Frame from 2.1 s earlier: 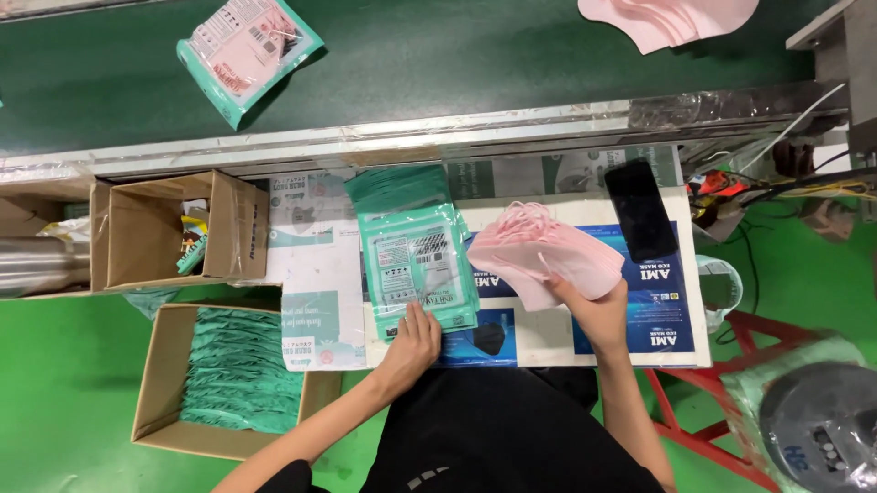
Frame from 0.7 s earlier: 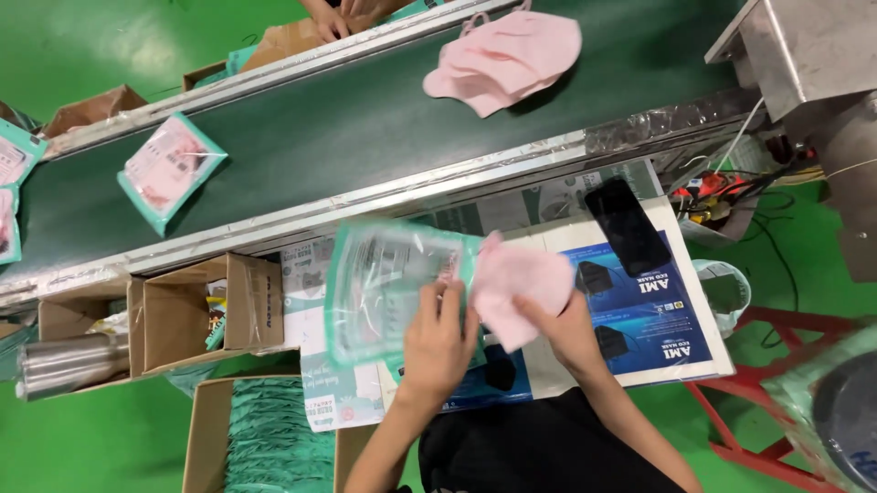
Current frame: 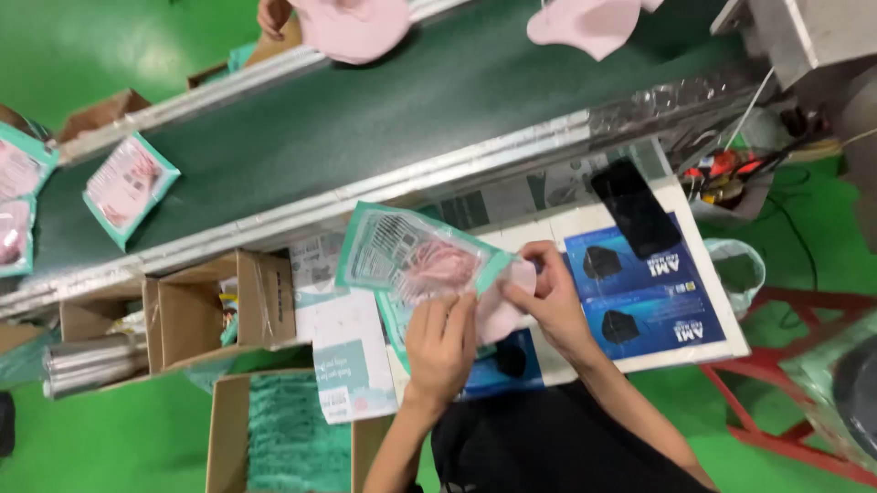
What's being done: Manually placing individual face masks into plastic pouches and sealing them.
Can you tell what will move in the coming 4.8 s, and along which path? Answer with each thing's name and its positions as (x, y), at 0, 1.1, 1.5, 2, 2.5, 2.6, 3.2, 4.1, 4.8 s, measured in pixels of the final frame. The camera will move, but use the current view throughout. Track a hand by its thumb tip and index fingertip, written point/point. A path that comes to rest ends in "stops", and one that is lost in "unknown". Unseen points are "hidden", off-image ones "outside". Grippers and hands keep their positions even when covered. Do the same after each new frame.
stack of pink face masks: (473, 285) (526, 377) (540, 364) (535, 353) (480, 343) (473, 340) (442, 315) (247, 186) (247, 186)
teal printed plastic pouch: (422, 263) (523, 372) (543, 352) (544, 340) (495, 332) (488, 328) (457, 303) (244, 171) (244, 171)
stack of pink face masks: (589, 23) (589, 23) (589, 23) (589, 23) (589, 23) (589, 23) (589, 23) (589, 23) (456, 61)
left hand: (471, 306)/(471, 294) (502, 351)/(495, 328) (526, 349)/(522, 342) (520, 355)/(519, 349) (464, 341)/(454, 336) (452, 340)/(438, 334) (378, 310)/(358, 308) (407, 289)/(401, 274) (414, 278)/(409, 262)
right hand: (501, 292)/(506, 262) (536, 354)/(531, 336) (556, 356)/(555, 338) (566, 348)/(559, 334) (541, 328)/(538, 318) (541, 322)/(540, 311) (488, 322)/(492, 280) (449, 115)/(448, 95) (454, 98)/(447, 57)

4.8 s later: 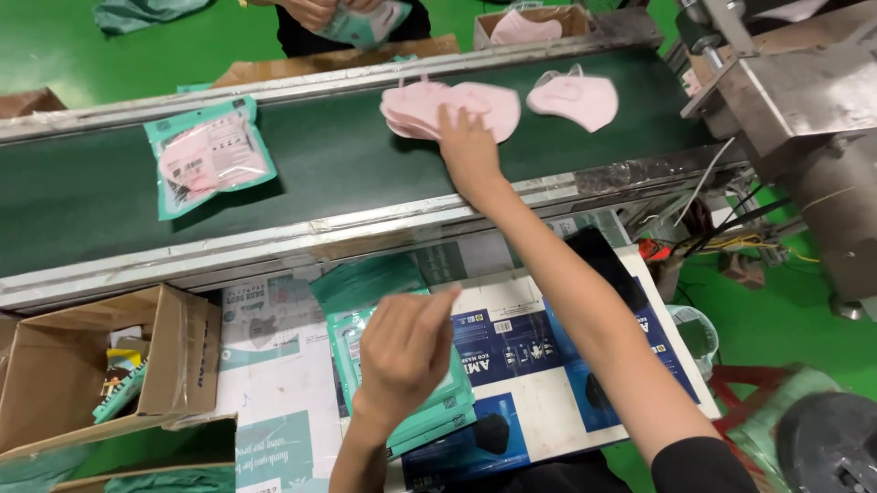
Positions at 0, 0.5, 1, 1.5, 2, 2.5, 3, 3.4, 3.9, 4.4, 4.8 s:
stack of pink face masks: (449, 111) (464, 218) (523, 364) (518, 372) (526, 349) (545, 348) (528, 472) (518, 452) (556, 358) (500, 388) (482, 386)
teal printed plastic pouch: (391, 359) (391, 359) (391, 359) (391, 359) (391, 359) (386, 367) (398, 365) (467, 366) (460, 329) (450, 363) (482, 388)
left hand: (439, 308)/(451, 283) (476, 262)/(471, 245) (521, 381)/(516, 339) (523, 393)/(494, 329) (511, 384)/(498, 335) (426, 427)/(420, 400) (401, 425)/(411, 397) (445, 395)/(458, 366) (488, 383)/(492, 343) (515, 388)/(511, 361) (553, 439)/(557, 400)
right hand: (444, 144)/(447, 103) (488, 312)/(491, 264) (548, 365)/(582, 306) (519, 405)/(530, 344) (536, 390)/(537, 345) (549, 370)/(558, 341) (556, 463)/(529, 428) (545, 437)/(516, 414) (559, 384)/(563, 356) (527, 392)/(526, 359) (520, 394)/(504, 382)

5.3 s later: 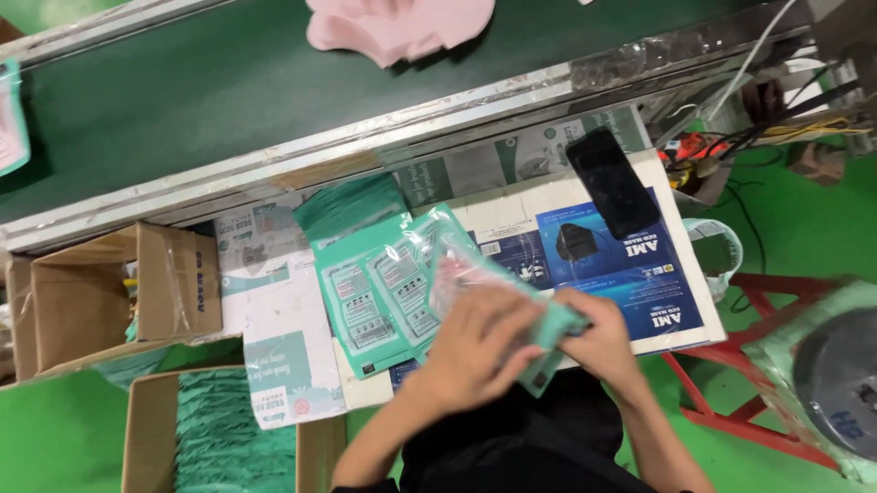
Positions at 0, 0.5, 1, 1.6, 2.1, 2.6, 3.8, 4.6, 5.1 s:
stack of pink face masks: (473, 290) hidden hidden hidden (427, 218) (138, 83) stops
teal printed plastic pouch: (500, 308) (550, 363) (499, 364) (483, 340) (425, 196) (140, 82) stops
left hand: (533, 342)/(534, 306) (538, 366)/(546, 351) (476, 377)/(490, 361) (430, 348)/(426, 335) (315, 294)/(253, 287) (331, 269)/(283, 271) (350, 255)/(332, 245) (358, 252)/(345, 241) (376, 264)/(378, 252)
right hand: (545, 326)/(544, 313) (583, 359)/(578, 338) (561, 357)/(552, 338) (564, 327)/(567, 312) (471, 238)/(497, 190) (416, 46)/outside (422, 47)/(429, 9) (422, 47)/(426, 14) (411, 15)/outside

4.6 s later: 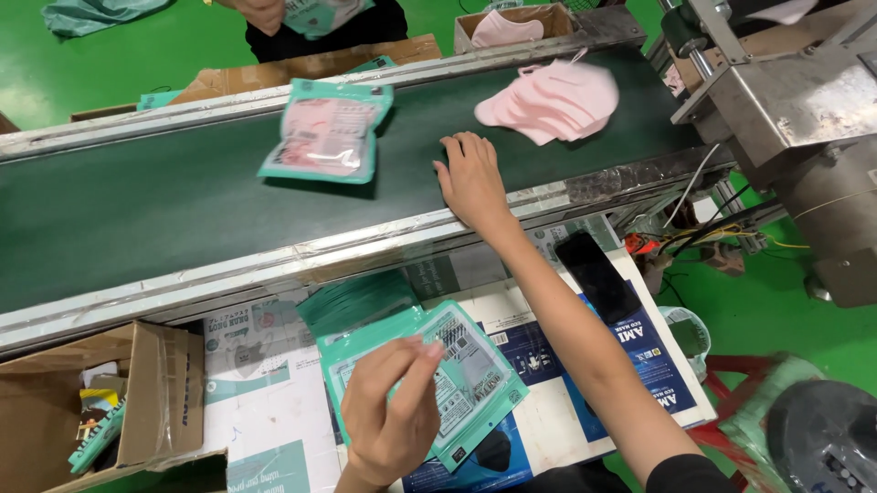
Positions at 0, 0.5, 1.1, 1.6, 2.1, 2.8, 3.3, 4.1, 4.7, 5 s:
stack of pink face masks: (548, 101) (446, 104) (490, 255) (557, 377) (564, 379) (608, 364) outside (568, 415) (530, 430) (507, 412)
teal printed plastic pouch: (459, 377) (459, 377) (459, 377) (459, 377) (459, 377) (463, 372) (522, 381) (499, 375) (495, 391) (515, 406)
left hand: (424, 357)/(435, 348) (449, 370)/(472, 358) (474, 287)/(481, 281) (547, 398)/(546, 360) (564, 411)/(553, 342) (481, 438)/(482, 404) (510, 452)/(519, 423) (535, 419)/(540, 384) (547, 450)/(559, 421) (569, 479)/(584, 441)
right hand: (438, 167)/(444, 143) (425, 141)/(443, 93) (529, 353)/(543, 313) (590, 384)/(630, 323) (560, 405)/(572, 360) (611, 391)/(619, 357) outside/(561, 480) (562, 436)/(557, 404) (557, 423)/(545, 373) (524, 408)/(522, 397)

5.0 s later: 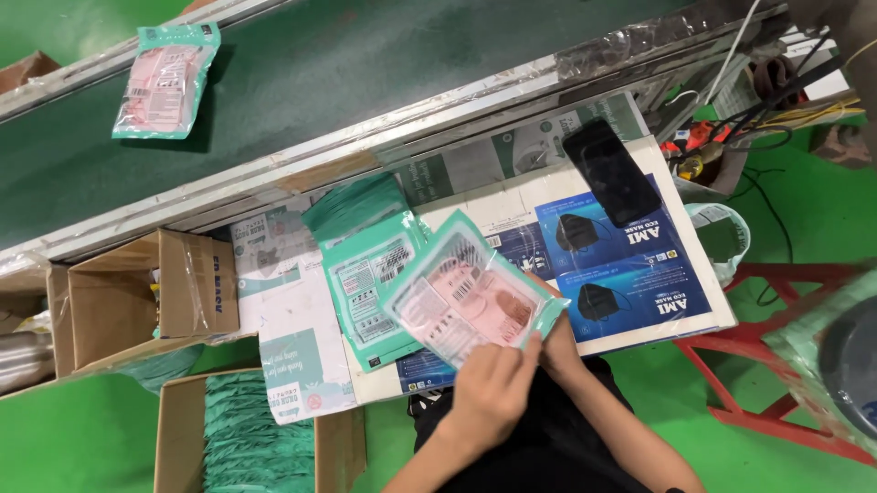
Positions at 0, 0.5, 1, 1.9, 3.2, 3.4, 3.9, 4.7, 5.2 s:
stack of pink face masks: (470, 304) (462, 290) (543, 336) hidden hidden hidden (526, 312) (512, 309) (503, 307)
teal printed plastic pouch: (470, 297) (473, 286) (539, 337) (497, 330) (520, 318) (526, 315) (521, 303) (508, 306) (491, 300)
left hand: (518, 365)/(530, 331) (507, 341)/(513, 322) (514, 329)/(513, 312) (491, 344)/(493, 320) (481, 331)/(486, 321) (473, 324)/(479, 315) (459, 310)/(451, 303) (465, 315)/(465, 294) (440, 314)/(439, 295)
right hand: (503, 304)/(505, 295) (504, 333)/(505, 310) (578, 343)/(564, 318) (556, 333)/(539, 312) (567, 314)/(554, 301) (580, 305)/(566, 289) (588, 302)/(583, 286) (539, 298)/(530, 286) (532, 297)/(528, 287)

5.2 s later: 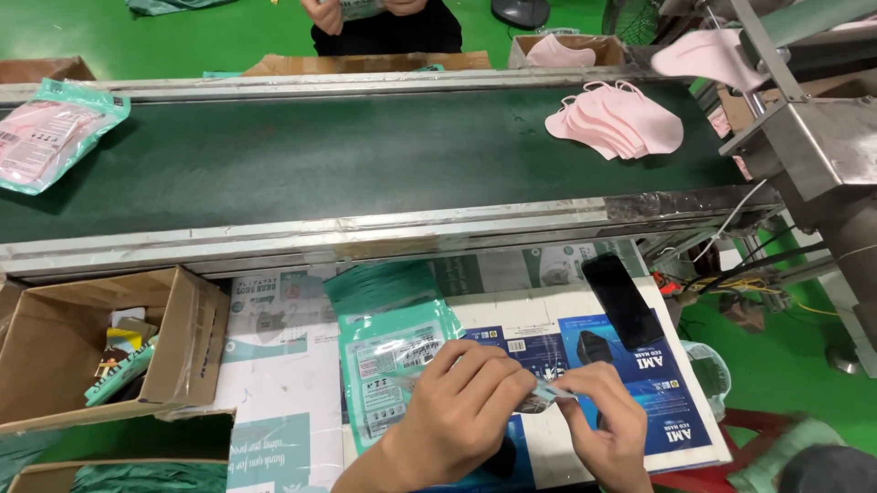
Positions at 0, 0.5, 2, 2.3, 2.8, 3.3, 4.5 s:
stack of pink face masks: (534, 400) (535, 395) (289, 172) stops
teal printed plastic pouch: (534, 390) (546, 382) (290, 173) stops
stack of pink face masks: (617, 122) (617, 122) (518, 273) (518, 350) (506, 348) (513, 368) (458, 478)
teal printed plastic pouch: (395, 367) (395, 367) (395, 367) (395, 367) (395, 367) (395, 367) (424, 386)
left hand: (514, 397)/(524, 376) (494, 377)/(496, 363) (501, 322)/(495, 302) (506, 365)/(509, 308) (509, 389)/(495, 329) (490, 422)/(473, 388) (408, 410)/(421, 381)
right hand: (556, 393)/(559, 382) (584, 382)/(579, 366) (556, 316)/(622, 273) (538, 367)/(585, 304) (509, 393)/(524, 341) (517, 391)/(522, 363) (490, 463)/(458, 440)

